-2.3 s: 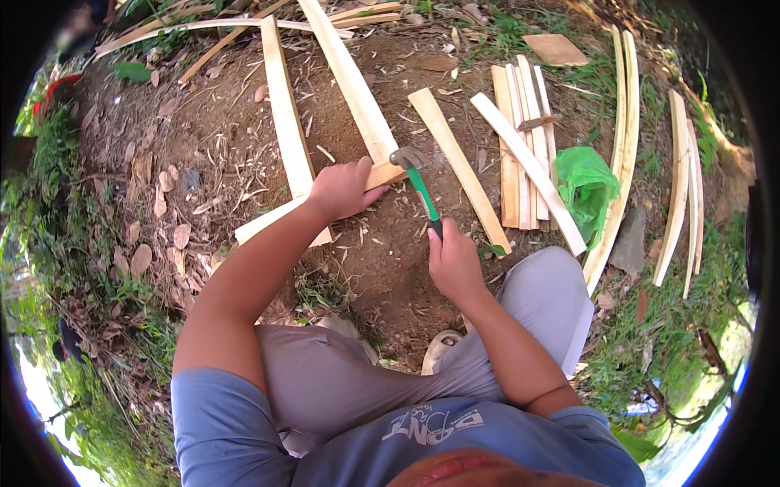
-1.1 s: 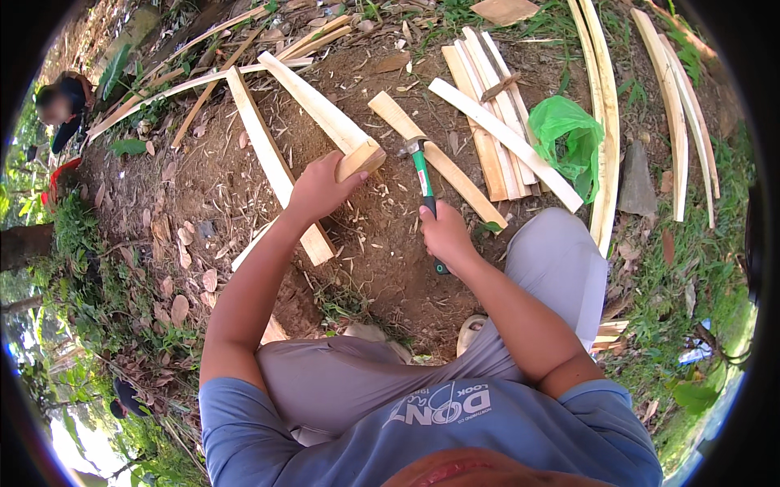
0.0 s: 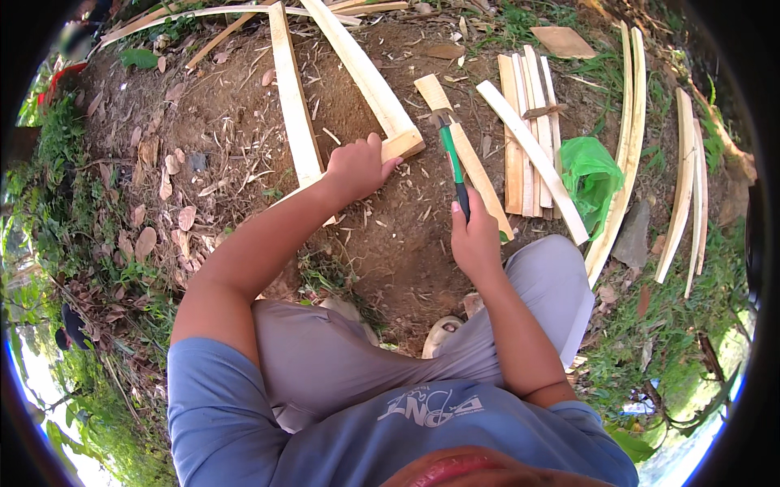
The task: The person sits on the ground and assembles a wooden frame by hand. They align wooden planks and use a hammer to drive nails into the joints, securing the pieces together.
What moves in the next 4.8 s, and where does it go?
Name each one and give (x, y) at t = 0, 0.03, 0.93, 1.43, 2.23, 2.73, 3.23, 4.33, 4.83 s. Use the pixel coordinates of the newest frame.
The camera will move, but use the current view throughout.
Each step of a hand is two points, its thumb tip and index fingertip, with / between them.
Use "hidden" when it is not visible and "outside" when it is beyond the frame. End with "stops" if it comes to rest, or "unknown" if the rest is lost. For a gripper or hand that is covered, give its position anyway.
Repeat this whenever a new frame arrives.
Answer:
claw hammer with green and black handle: (453, 156) (453, 155) (447, 165) (444, 164) (440, 165) (438, 166) (432, 168) (430, 166) (451, 154)
right hand: (455, 205)/(460, 194) (456, 205)/(461, 194) (451, 209)/(456, 211) (447, 211)/(453, 211) (444, 214)/(451, 212) (439, 212)/(448, 213) (433, 214)/(440, 215) (433, 213)/(443, 213) (453, 207)/(459, 204)

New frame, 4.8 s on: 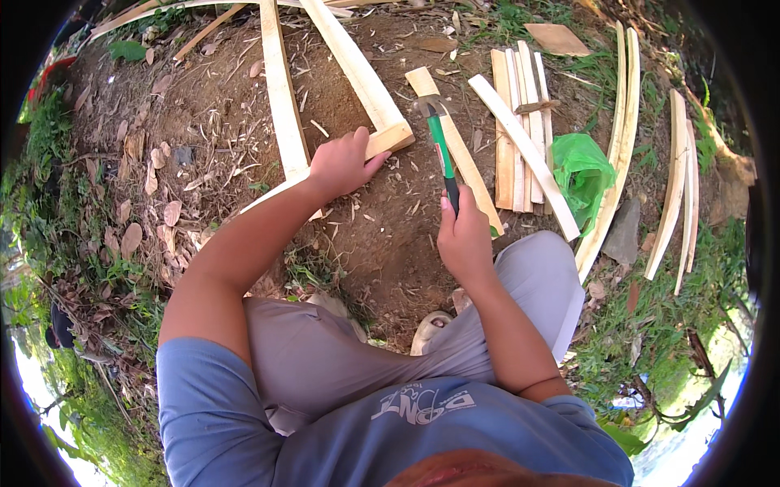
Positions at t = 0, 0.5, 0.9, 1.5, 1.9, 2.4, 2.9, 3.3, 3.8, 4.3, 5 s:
claw hammer with green and black handle: (441, 147) (428, 160) (431, 164) (463, 150) (475, 145) (524, 185) (429, 162) (437, 158) (440, 156) (495, 128) (438, 155)
right hand: (443, 201)/(449, 198) (443, 209)/(449, 203) (445, 209)/(452, 205) (442, 209)/(451, 200) (453, 199)/(458, 196) (456, 204)/(464, 199) (444, 201)/(454, 203) (452, 199)/(462, 198) (444, 201)/(455, 199) (460, 190)/(467, 196) (449, 195)/(462, 200)

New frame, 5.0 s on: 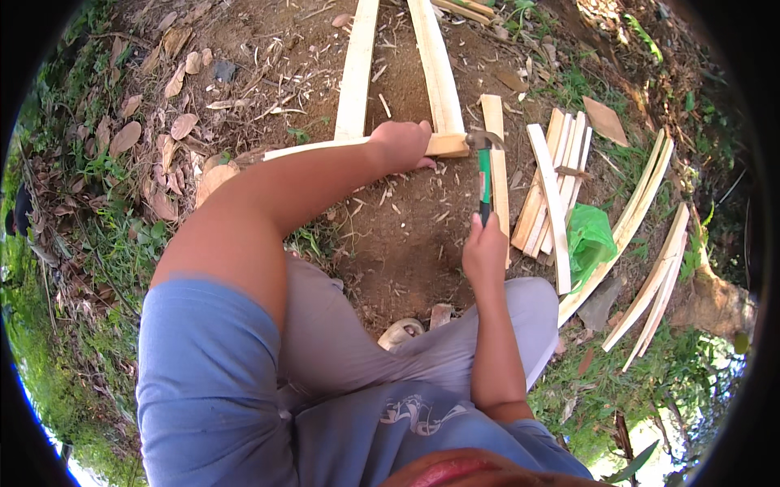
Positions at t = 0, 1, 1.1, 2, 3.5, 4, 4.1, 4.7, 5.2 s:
claw hammer with green and black handle: (485, 178) (554, 182) (570, 238) (534, 187) (555, 164) (547, 161) (581, 204) (531, 168) (497, 172)
left hand: (436, 169)/(413, 140) (432, 171)/(413, 139) (432, 170)/(413, 138) (436, 168)/(413, 138) (434, 171)/(410, 140) (432, 168)/(410, 139) (434, 165)/(412, 139) (446, 160)/(416, 138) (455, 148)/(421, 133)
right hand: (481, 217)/(488, 226) (497, 216)/(499, 222) (502, 222)/(505, 223) (495, 216)/(493, 225) (513, 210)/(509, 221) (504, 207)/(501, 214) (512, 212)/(511, 215) (505, 205)/(499, 216) (483, 206)/(484, 219)

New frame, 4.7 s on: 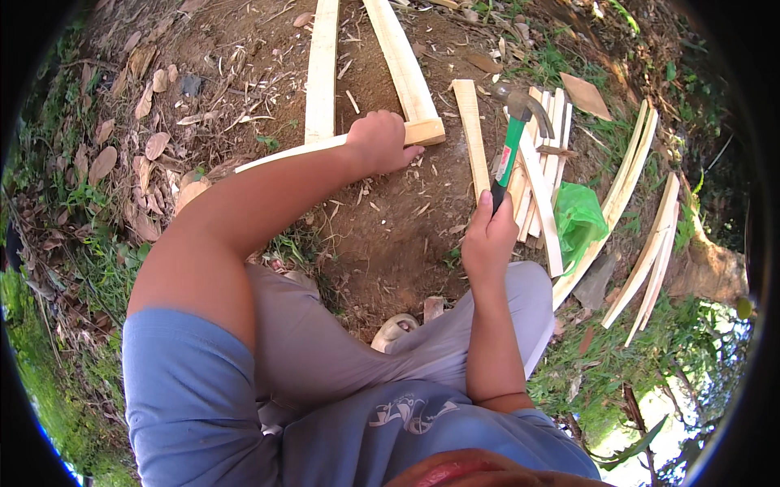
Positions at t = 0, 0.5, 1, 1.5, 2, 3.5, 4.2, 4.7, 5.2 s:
claw hammer with green and black handle: (508, 151) (475, 158) (456, 155) (451, 154) (447, 172) stops
small metal nail: hidden hidden hidden hidden hidden (443, 134) (427, 128) (435, 126) (450, 125)
left hand: (422, 152)/(388, 132) (428, 139)/(392, 127) (415, 144)/(386, 128) (411, 141)/(384, 125) (410, 143)/(388, 127) (420, 152)/(409, 115) stops
right hand: (485, 192)/(481, 204) (464, 195)/(468, 208) (443, 194)/(453, 198) (436, 196)/(448, 201) (565, 219)/(567, 215) (451, 145)/(452, 134) (436, 128)/(435, 122) (443, 123)/(437, 119) (454, 123)/(452, 117)

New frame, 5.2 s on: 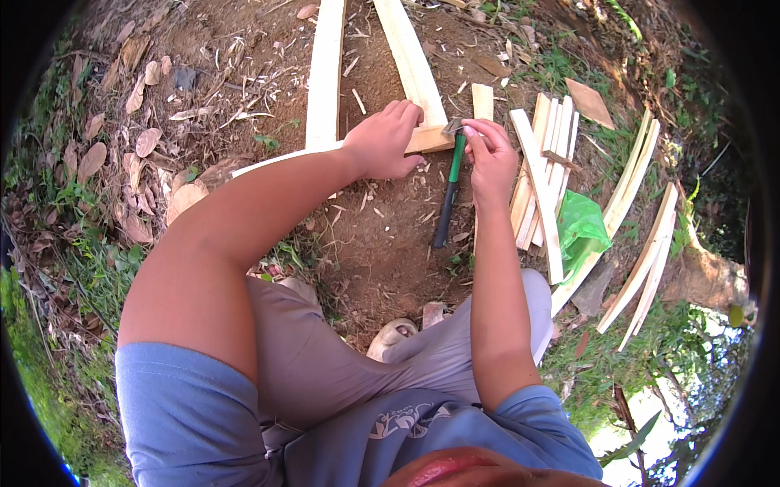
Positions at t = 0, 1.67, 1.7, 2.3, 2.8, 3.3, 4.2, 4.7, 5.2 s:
claw hammer with green and black handle: (453, 175) (453, 175) (453, 175) (453, 175) (453, 175) (455, 159) (483, 160) (459, 173) (499, 174)
pale wooden crosspiece plank: (423, 140) (408, 140) (407, 140) (417, 140) (411, 136) (434, 141) (438, 139) (430, 145) (437, 140)
small metal nail: (459, 130) (425, 128) (424, 128) (426, 129) (422, 126) (431, 133) (436, 128) (428, 132) (436, 130)
left hand: (418, 157)/(416, 122) (397, 129)/(406, 111) (399, 129)/(409, 111) (418, 145)/(431, 123) (425, 138)/(425, 123) (429, 137)/(422, 134) (437, 138)/(425, 135) stops
right hand: (464, 129)/(462, 122) (435, 141)/(434, 129) (435, 141)/(434, 129) (440, 141)/(437, 128) (437, 142)/(436, 130) (453, 169)/(469, 159) (483, 216)/(497, 184) (468, 227)/(484, 190) (479, 227)/(500, 194)

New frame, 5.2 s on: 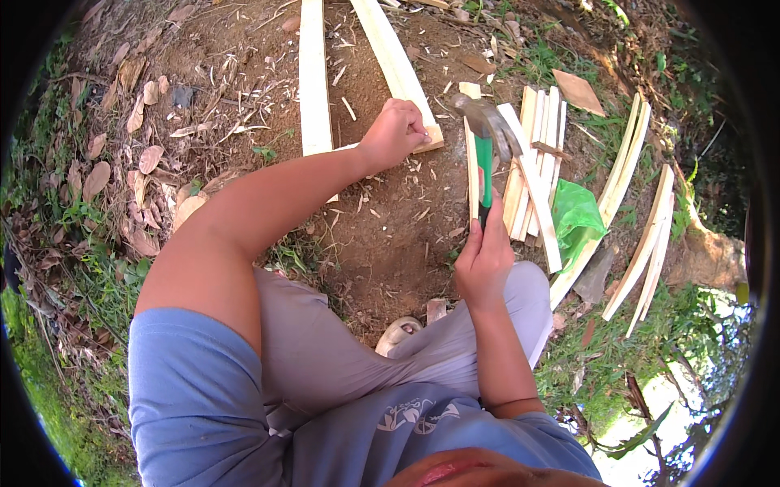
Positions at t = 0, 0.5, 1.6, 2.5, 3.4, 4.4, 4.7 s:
claw hammer with green and black handle: (485, 168) (448, 172) (473, 162) (459, 168) (450, 169) (510, 151) (450, 167)
pale wooden crosspiece plank: (427, 141) (420, 145) (404, 142) stops
left hand: (426, 140)/(417, 138) (424, 142)/(415, 139) (405, 153)/(377, 137) (392, 162)/(377, 146) (388, 160)/(374, 145) stops
right hand: (471, 221)/(488, 187) (462, 226)/(475, 193) (471, 218)/(485, 183) (467, 225)/(485, 191) (459, 221)/(469, 186) (476, 209)/(483, 204) (453, 215)/(459, 212)

